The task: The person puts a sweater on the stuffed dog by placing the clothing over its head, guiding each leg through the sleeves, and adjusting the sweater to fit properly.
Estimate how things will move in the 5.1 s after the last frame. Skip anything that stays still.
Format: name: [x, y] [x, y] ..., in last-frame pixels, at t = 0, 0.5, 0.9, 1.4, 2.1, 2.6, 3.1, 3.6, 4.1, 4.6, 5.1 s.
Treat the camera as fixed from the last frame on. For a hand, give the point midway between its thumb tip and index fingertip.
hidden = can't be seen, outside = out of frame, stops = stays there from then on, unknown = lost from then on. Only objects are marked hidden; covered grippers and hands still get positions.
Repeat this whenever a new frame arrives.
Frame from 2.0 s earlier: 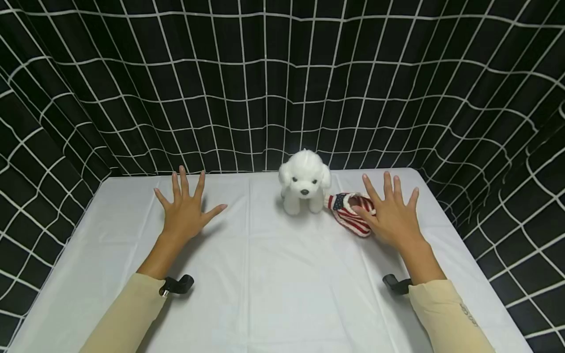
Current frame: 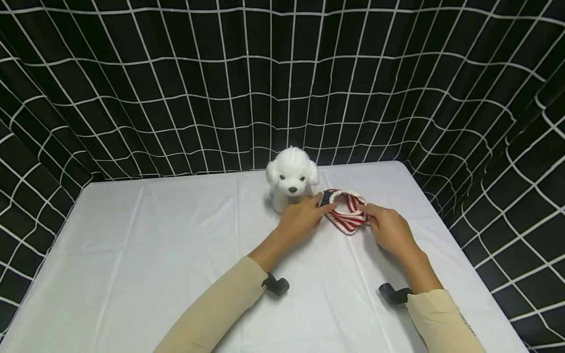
red and white striped flag sweater: [345, 211] [340, 213] [346, 212] [345, 198] [303, 165] [299, 159] [300, 159] [297, 156] stops
left hand: [337, 208] [331, 211] [338, 209] [336, 203] [292, 165] [290, 157] [289, 156] [271, 142] [282, 160] [287, 154] [287, 158]
right hand: [369, 208] [363, 212] [369, 203] [368, 188] [334, 153] [328, 148] [323, 181] [326, 178] [324, 178] [322, 174] [325, 172]

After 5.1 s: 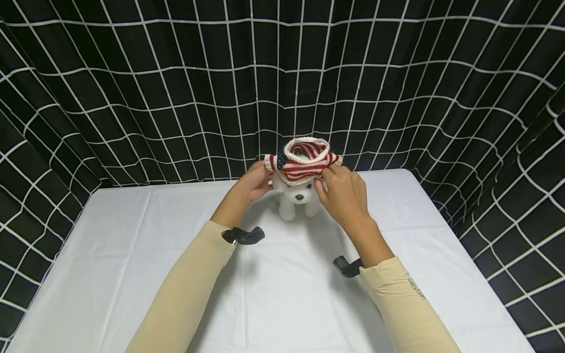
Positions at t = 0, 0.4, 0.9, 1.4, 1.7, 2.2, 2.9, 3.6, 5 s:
red and white striped flag sweater: [303, 162] [302, 168] [296, 167] [294, 170] [295, 186] [298, 187] [297, 190] [296, 195] [296, 196]
left hand: [293, 165] [287, 173] [286, 178] [291, 186] [288, 186] [288, 179] [283, 184] [291, 198] [297, 169]
right hand: [331, 179] [342, 183] [321, 178] [301, 190] [301, 205] [336, 179] [331, 190] [327, 201] [322, 171]

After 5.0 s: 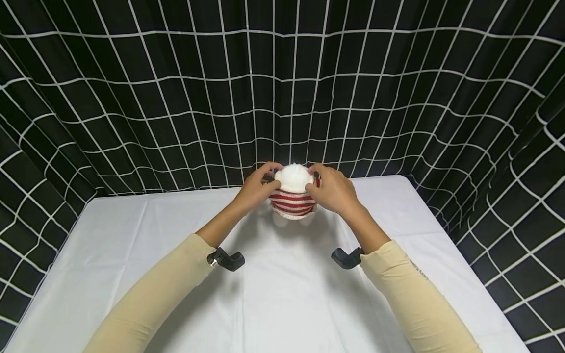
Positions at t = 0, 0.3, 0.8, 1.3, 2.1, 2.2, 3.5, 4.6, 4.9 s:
red and white striped flag sweater: [293, 203] [294, 206] [295, 209] [295, 213] [292, 209] [291, 210] [290, 220] [292, 212] [292, 214]
left hand: [294, 175] [295, 178] [293, 184] [291, 189] [303, 207] [304, 209] [304, 224] [283, 192] [291, 191]
right hand: [319, 178] [321, 180] [322, 184] [325, 191] [309, 173] [305, 175] [307, 172] [328, 190] [321, 188]

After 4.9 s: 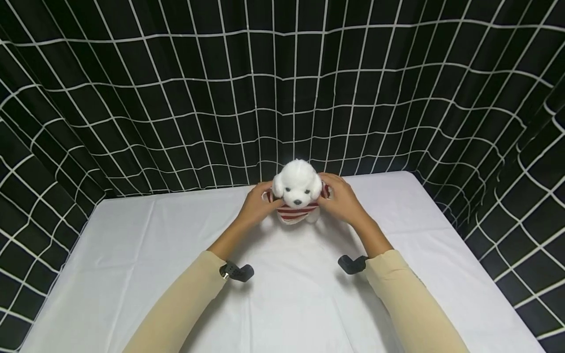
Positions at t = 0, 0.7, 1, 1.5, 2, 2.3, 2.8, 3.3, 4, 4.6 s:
white stuffed dog: [298, 191] [293, 206] [288, 238] [284, 252] [282, 252] [277, 254] [280, 254] [284, 258] stops
red and white striped flag sweater: [296, 212] [293, 221] [285, 227] [282, 228] [280, 228] [273, 230] [276, 229] [277, 229] [279, 232] [279, 233]
left hand: [294, 190] [290, 197] [284, 212] [277, 224] [269, 220] [268, 228] [279, 230] [277, 227] [282, 236] [288, 242]
right hand: [325, 186] [315, 192] [308, 213] [308, 227] [303, 211] [292, 227] [292, 233] [286, 222] stops

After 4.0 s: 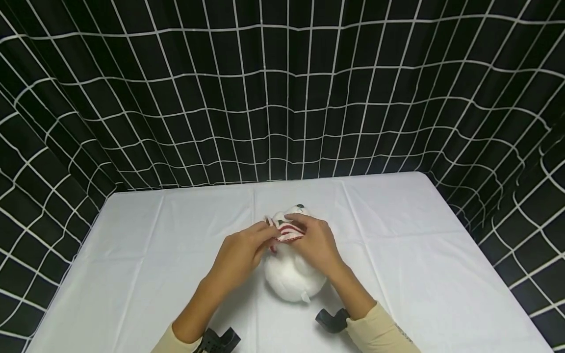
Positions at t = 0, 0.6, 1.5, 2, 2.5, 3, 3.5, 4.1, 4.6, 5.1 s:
white stuffed dog: [293, 260] [293, 259] [292, 258] [289, 258] [290, 259] [292, 258] [293, 259] [291, 256] [286, 254] [281, 259]
red and white striped flag sweater: [288, 231] [288, 233] [281, 242] [276, 243] [277, 243] [278, 243] [283, 245] [289, 244] [288, 240] [283, 239]
right hand: [296, 222] [296, 223] [297, 226] [291, 231] [301, 232] [298, 233] [309, 233] [305, 228] [317, 246] [306, 242]

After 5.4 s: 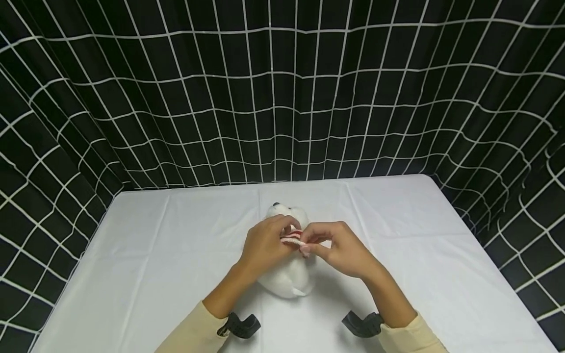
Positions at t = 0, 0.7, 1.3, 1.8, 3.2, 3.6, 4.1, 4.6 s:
white stuffed dog: [286, 261] [286, 258] [288, 258] [287, 259] [287, 255] [287, 254] [291, 252] [287, 249]
left hand: [310, 231] [307, 232] [302, 247] [299, 249] [299, 237] [298, 237] [307, 237] [289, 237]
right hand: [312, 242] [313, 223] [321, 220] [320, 220] [323, 226] [317, 230] [317, 241] [316, 238]

